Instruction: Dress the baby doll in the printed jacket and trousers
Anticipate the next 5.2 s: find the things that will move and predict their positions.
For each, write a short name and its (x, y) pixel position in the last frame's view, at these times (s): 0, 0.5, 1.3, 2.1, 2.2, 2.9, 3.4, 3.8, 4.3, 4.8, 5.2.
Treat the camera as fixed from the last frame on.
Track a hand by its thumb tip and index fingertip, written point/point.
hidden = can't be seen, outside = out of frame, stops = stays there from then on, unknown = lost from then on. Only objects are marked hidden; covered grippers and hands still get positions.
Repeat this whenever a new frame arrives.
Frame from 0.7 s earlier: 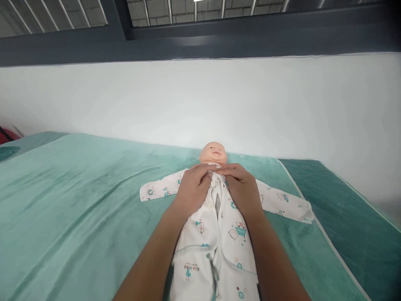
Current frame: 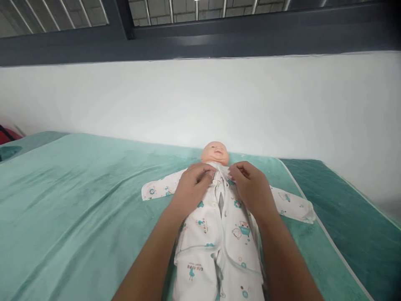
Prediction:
left hand: (212, 173)/(218, 175) (216, 186)/(216, 188) (224, 178)/(220, 184) (222, 179)/(218, 185) (223, 180)/(218, 185) (223, 183)/(218, 190) (214, 191)/(220, 190) (214, 189)/(217, 182) (215, 188)/(217, 191) (217, 191)/(214, 199) (217, 212)/(216, 216)
right hand: (232, 169)/(231, 176) (224, 188)/(235, 198) (222, 177)/(228, 189) (221, 176)/(226, 188) (222, 174)/(225, 187) (223, 175)/(224, 185) (222, 175)/(223, 184) (221, 174)/(224, 186) (223, 180)/(229, 191) (225, 190)/(242, 207) (227, 220)/(241, 223)

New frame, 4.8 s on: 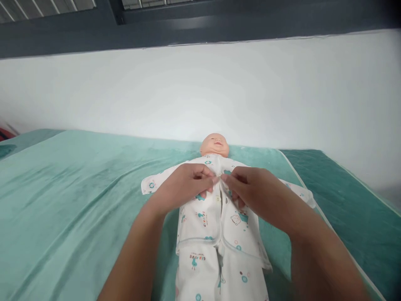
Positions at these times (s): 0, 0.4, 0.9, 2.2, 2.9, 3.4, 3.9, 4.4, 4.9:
left hand: (217, 181)/(214, 190) (217, 203)/(216, 207) (221, 200)/(214, 203) (223, 199)/(220, 200) (215, 204)/(216, 200) (210, 208)/(212, 200) (216, 207)/(212, 201) (217, 207)/(215, 205) (195, 171)/(197, 173)
right hand: (225, 181)/(242, 197) (227, 210)/(242, 212) (222, 190)/(235, 207) (222, 187)/(227, 208) (218, 198)/(218, 202) (214, 210)/(210, 200) (218, 206)/(212, 202) (219, 205)/(215, 203) (220, 204)/(215, 209)

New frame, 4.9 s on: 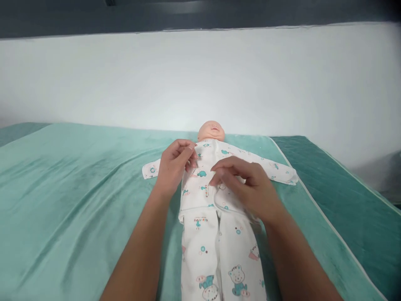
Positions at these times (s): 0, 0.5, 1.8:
left hand: (195, 148)/(196, 151) (190, 187)/(198, 199) (171, 189)/(176, 202)
right hand: (218, 173)/(214, 178) (233, 187)/(227, 193) (226, 220)/(218, 220)

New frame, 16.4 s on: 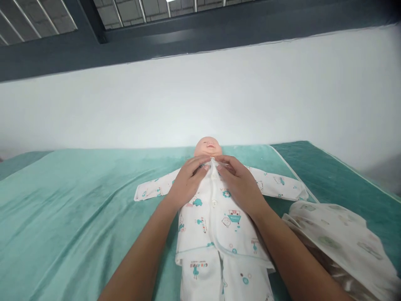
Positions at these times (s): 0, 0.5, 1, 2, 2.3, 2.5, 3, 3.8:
left hand: (208, 167)/(215, 160) (208, 168)/(217, 161) (207, 168)/(218, 161) (210, 178)/(216, 177) (210, 187)/(216, 177) (210, 185)/(216, 175) (212, 185)/(216, 178) (216, 197)/(220, 190)
right hand: (220, 166)/(215, 160) (221, 167)/(214, 163) (220, 167)/(216, 167) (227, 180)/(219, 177) (229, 187)/(219, 183) (227, 187)/(216, 182) (223, 189)/(212, 186) (231, 187)/(226, 198)

